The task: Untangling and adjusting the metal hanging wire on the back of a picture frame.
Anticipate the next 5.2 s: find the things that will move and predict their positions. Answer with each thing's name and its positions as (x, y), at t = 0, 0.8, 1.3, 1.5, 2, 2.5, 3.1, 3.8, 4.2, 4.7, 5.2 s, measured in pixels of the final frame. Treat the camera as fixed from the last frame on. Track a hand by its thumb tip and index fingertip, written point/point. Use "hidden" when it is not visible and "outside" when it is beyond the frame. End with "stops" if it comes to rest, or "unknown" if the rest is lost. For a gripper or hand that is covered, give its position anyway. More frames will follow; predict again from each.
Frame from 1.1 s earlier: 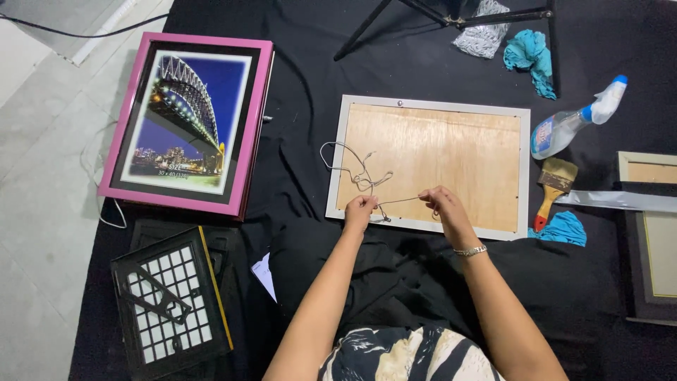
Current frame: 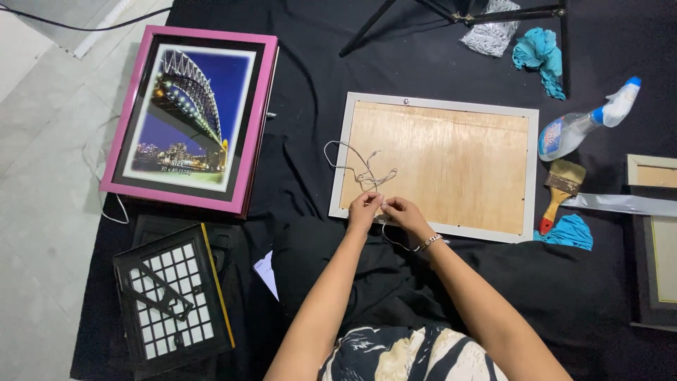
left hand: (382, 196)/(381, 196) (385, 198)/(383, 199) (376, 196)/(377, 198) (374, 197)/(375, 198) (379, 194)/(379, 196) (379, 196)/(379, 197) (375, 195)/(375, 196) (380, 206)/(381, 199) (388, 214)/(387, 211) (389, 209)/(385, 207) (382, 203)/(379, 202)
right hand: (382, 209)/(383, 206) (393, 197)/(390, 200) (446, 175)/(436, 180) (462, 176)/(454, 179) (402, 208)/(403, 208) (391, 204)/(392, 204) (457, 184)/(450, 188) (419, 158)/(416, 159) (401, 184)/(398, 181) (393, 210)/(397, 203) (396, 206)/(403, 207)

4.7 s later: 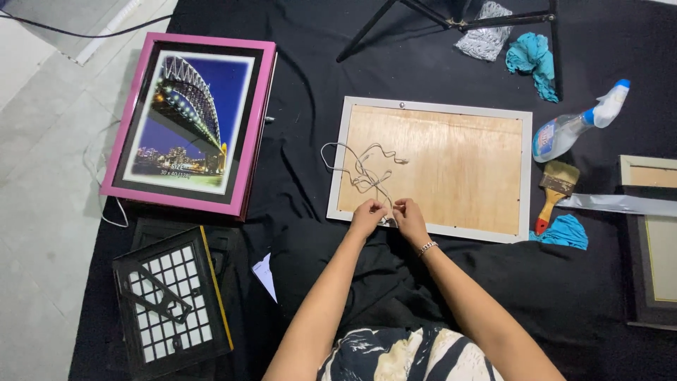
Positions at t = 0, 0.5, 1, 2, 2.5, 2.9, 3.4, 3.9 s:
tangled metal hanging wire: (369, 174) (368, 172) (413, 190) (459, 200) (477, 202) (573, 162) (558, 175) (560, 179)
left hand: (389, 210)/(385, 208) (381, 204)/(379, 202) (355, 190)/(353, 191) (365, 198)/(363, 196) (364, 201)/(362, 199) stops
right hand: (393, 210)/(397, 204) (396, 207)/(403, 207) (481, 184)/(490, 181) (460, 214)/(464, 185) (478, 199)/(480, 195) (597, 168)/(606, 157) (576, 188)/(577, 183) (526, 215)/(557, 208)

